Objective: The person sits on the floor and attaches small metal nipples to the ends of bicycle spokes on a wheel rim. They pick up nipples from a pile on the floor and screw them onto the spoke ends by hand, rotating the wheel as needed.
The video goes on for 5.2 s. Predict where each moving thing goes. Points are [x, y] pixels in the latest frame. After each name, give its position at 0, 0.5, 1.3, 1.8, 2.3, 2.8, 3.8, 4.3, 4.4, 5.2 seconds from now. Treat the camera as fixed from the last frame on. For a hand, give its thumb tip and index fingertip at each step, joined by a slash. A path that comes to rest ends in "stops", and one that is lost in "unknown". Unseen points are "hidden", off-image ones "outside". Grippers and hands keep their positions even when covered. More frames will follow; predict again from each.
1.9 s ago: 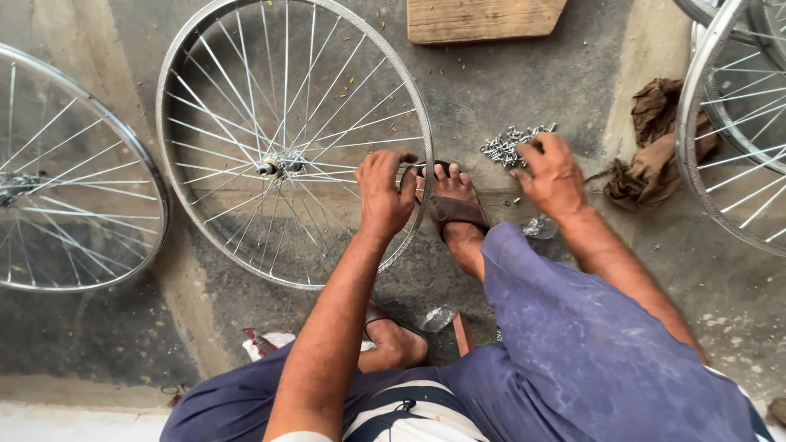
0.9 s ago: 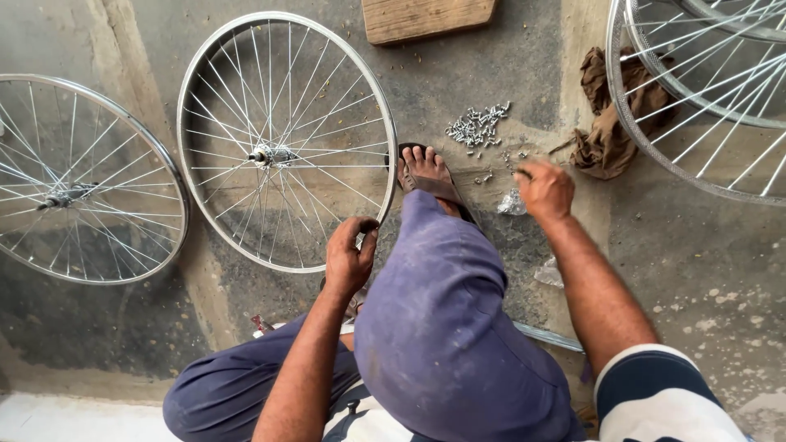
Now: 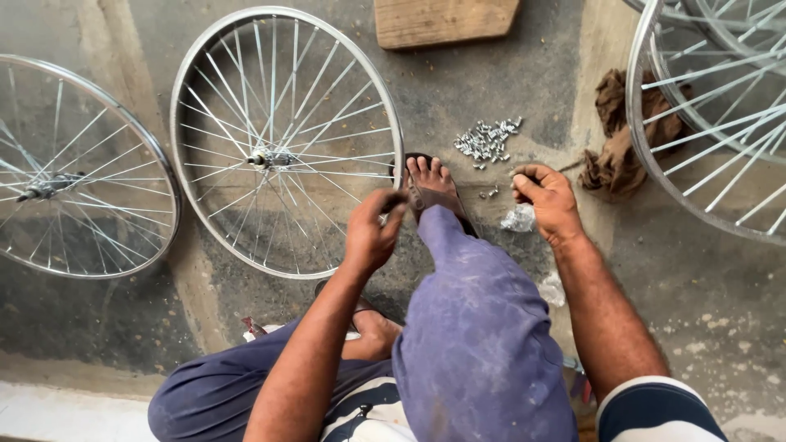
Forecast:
small metal spoke nipple: hidden hidden hidden hidden hidden [515, 202] [486, 198] [483, 196] [481, 196] [464, 187]
left hand: [404, 208]/[405, 198] [444, 170]/[442, 152] [397, 222]/[396, 211] [399, 228]/[397, 217] [401, 229]/[399, 219] [417, 221]/[416, 210] [479, 202]/[477, 188] [477, 199]/[479, 186] [473, 195]/[475, 184] [460, 191]/[461, 176]
right hand: [517, 179]/[513, 175] [482, 152]/[481, 147] [554, 180]/[560, 175] [544, 182]/[549, 184] [519, 196]/[520, 197] [518, 201]/[517, 194] [494, 196]/[481, 190] [494, 197]/[481, 189] [493, 198]/[481, 187] [469, 195]/[469, 186]

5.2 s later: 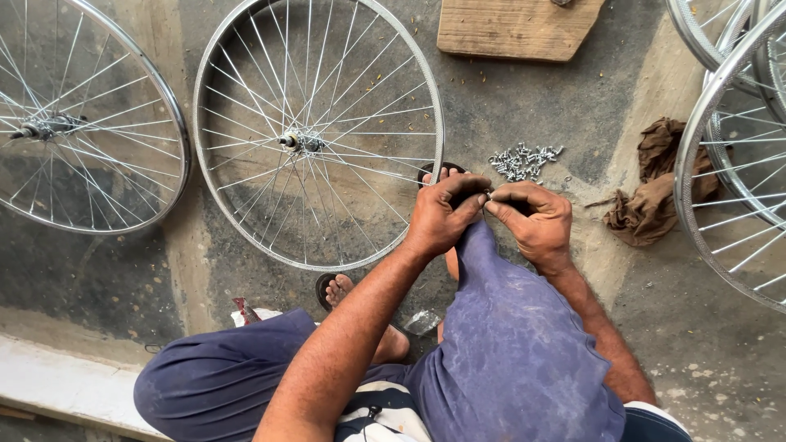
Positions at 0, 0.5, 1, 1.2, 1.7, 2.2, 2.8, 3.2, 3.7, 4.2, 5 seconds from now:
silver spoked bicycle wheel: [318, 128] [318, 128] [279, 119] [260, 131] [262, 141] [260, 143] [262, 140] [256, 143] [255, 144] [253, 145] [265, 146]
small metal spoke nipple: [488, 195] [494, 178] [450, 140] [444, 135] hidden hidden hidden hidden hidden hidden hidden
left hand: [483, 199]/[485, 183] [467, 182]/[468, 165] [421, 134]/[415, 152] [413, 160]/[401, 168] [438, 163]/[428, 156] [437, 163]/[428, 158] [436, 161]/[429, 160] [436, 162]/[430, 160] [436, 160]/[430, 160] [436, 161]/[431, 161] [435, 176]/[436, 165]
right hand: [492, 205]/[494, 195] [497, 182]/[502, 171] [463, 139]/[466, 134] [456, 132]/[458, 125] [461, 177]/[470, 167] [463, 180]/[477, 178] [468, 171]/[477, 169] [458, 180]/[471, 177] [464, 176]/[474, 173] [467, 178]/[483, 179] [474, 172]/[474, 162]

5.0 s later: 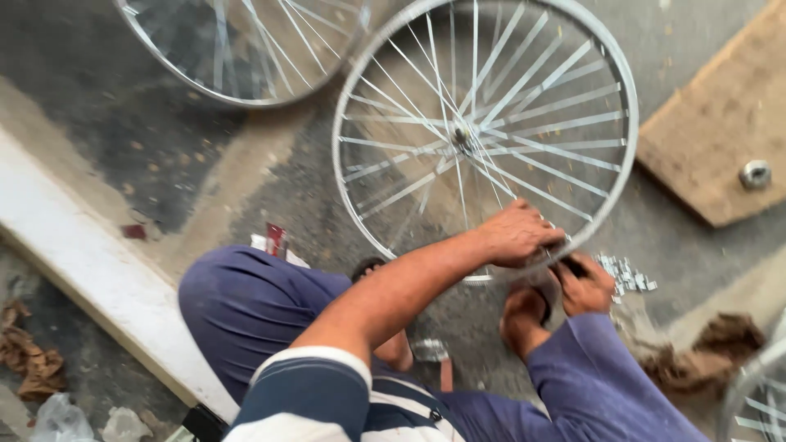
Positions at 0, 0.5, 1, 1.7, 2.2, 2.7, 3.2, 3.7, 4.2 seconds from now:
silver spoked bicycle wheel: [485, 138] [483, 148] [480, 153] [483, 147] [485, 141] [486, 142] [487, 133] [484, 133] [494, 142]
left hand: [544, 249]/[553, 242] [551, 256]/[555, 244] [549, 254]/[556, 245] [550, 256]/[558, 245] [554, 252]/[560, 243] [549, 255]/[564, 241] [499, 191]/[481, 183] [474, 196]/[488, 200] [459, 232]/[451, 220]
right hand: [558, 262]/[564, 254] [553, 266]/[557, 258] [548, 266]/[554, 255] [551, 266]/[558, 255] [552, 264]/[560, 255] [561, 269]/[561, 255] [564, 249]/[566, 239] [553, 250]/[562, 237] [557, 285]/[567, 274]

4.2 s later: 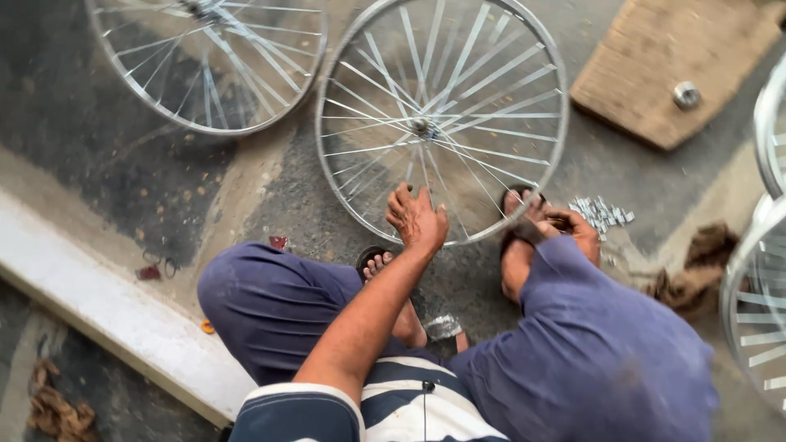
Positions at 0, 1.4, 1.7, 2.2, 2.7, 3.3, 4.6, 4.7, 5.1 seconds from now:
silver spoked bicycle wheel: [442, 119] [395, 144] [390, 129] [403, 122] [405, 129] [422, 124] [408, 126] stops
small silver nut: hidden hidden hidden hidden hidden hidden hidden [658, 167] [584, 187]
left hand: [438, 207]/[427, 197] [448, 237]/[445, 233] [446, 214]/[441, 213] [456, 207]/[450, 205] [471, 214]/[466, 206] [500, 206]/[503, 199] [486, 204]/[488, 200] stops
right hand: [542, 228]/[549, 217] [573, 270]/[567, 257] [602, 253]/[604, 253] [605, 242]/[602, 244] [539, 230]/[540, 226] [516, 205]/[512, 197] [628, 173]/[623, 173] [659, 163]/[663, 164] [590, 206]/[602, 185]

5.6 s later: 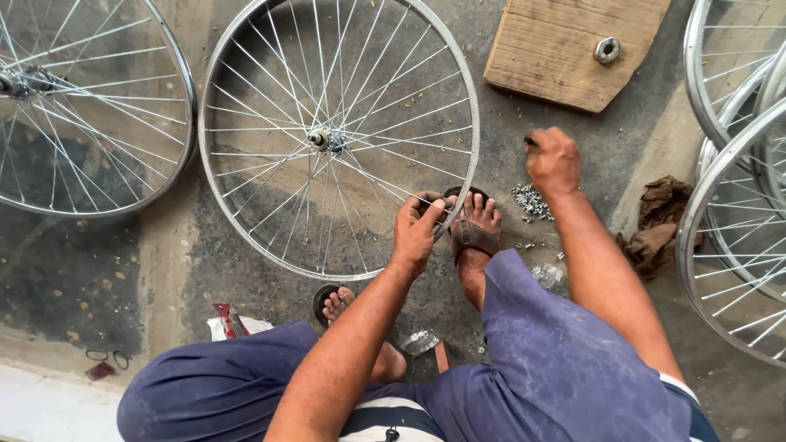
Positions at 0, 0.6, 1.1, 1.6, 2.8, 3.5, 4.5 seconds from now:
left hand: [440, 203]/[441, 197] [439, 202]/[442, 198] [439, 203]/[439, 196] [438, 201]/[437, 195] [418, 202]/[416, 205] [421, 205]/[416, 203] [433, 206]/[424, 200]
right hand: [529, 141]/[528, 132] [550, 172]/[560, 155] [549, 159]/[547, 152] [551, 166]/[561, 153] [564, 250]/[569, 242] [556, 265]/[572, 256] [578, 230]/[576, 230]

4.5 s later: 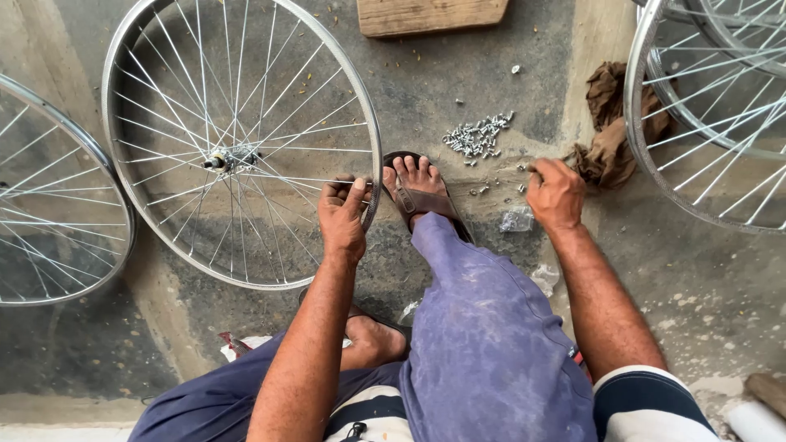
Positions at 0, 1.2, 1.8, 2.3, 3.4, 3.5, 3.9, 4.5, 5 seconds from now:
silver spoked bicycle wheel: [242, 138] [265, 115] [273, 110] [280, 108] [285, 154] [290, 157] [287, 163] [270, 147] [230, 142]
left hand: [359, 181]/[352, 177] [385, 149]/[382, 144] [388, 149]/[385, 143] [393, 147]/[392, 144] [388, 173]/[383, 156] [389, 173]/[383, 154] [386, 176]/[382, 158] [378, 169]/[379, 153] [351, 154]/[347, 142]
right hand: [532, 166]/[532, 166] [434, 156]/[422, 139] [420, 157]/[426, 138] [421, 150]/[429, 137] [405, 176]/[405, 164] [407, 181]/[407, 166] [402, 181]/[402, 168] [457, 127]/[448, 116] [459, 194]/[464, 181]

